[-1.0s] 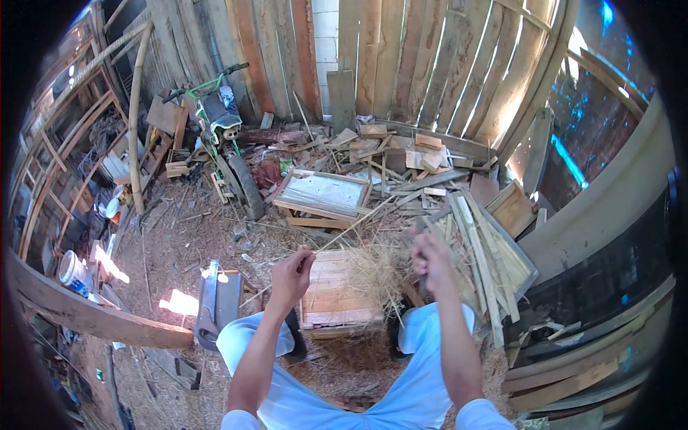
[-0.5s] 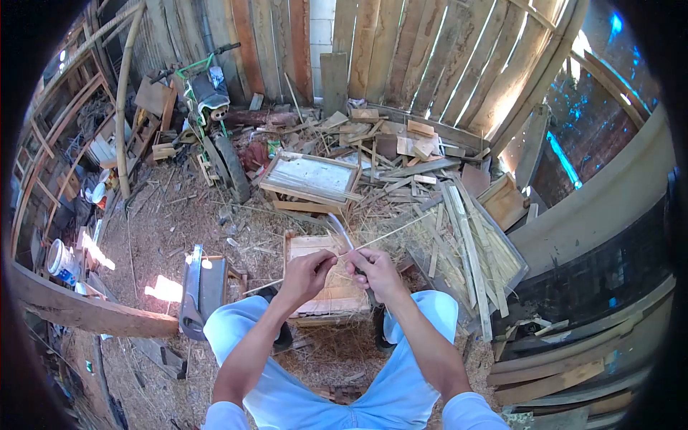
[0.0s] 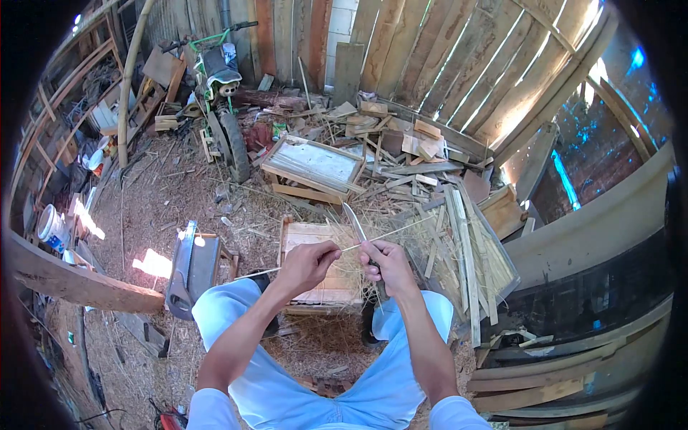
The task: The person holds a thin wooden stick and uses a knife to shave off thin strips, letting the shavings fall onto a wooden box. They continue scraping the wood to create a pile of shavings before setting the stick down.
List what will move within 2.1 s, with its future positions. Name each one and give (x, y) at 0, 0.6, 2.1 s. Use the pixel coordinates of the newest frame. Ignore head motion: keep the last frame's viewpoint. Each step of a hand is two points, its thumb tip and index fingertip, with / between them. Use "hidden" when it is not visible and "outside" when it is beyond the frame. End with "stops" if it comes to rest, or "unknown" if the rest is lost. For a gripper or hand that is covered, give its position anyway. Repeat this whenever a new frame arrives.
thin wooden stick: (340, 252) (333, 246) (306, 248)
knife with dark handle: (365, 246) (349, 246) (447, 231)
left hand: (336, 252)/(334, 250) (330, 247)/(328, 248) (299, 249)/(298, 250)
right hand: (368, 240)/(358, 241) (352, 243)/(344, 239) (446, 222)/(437, 218)

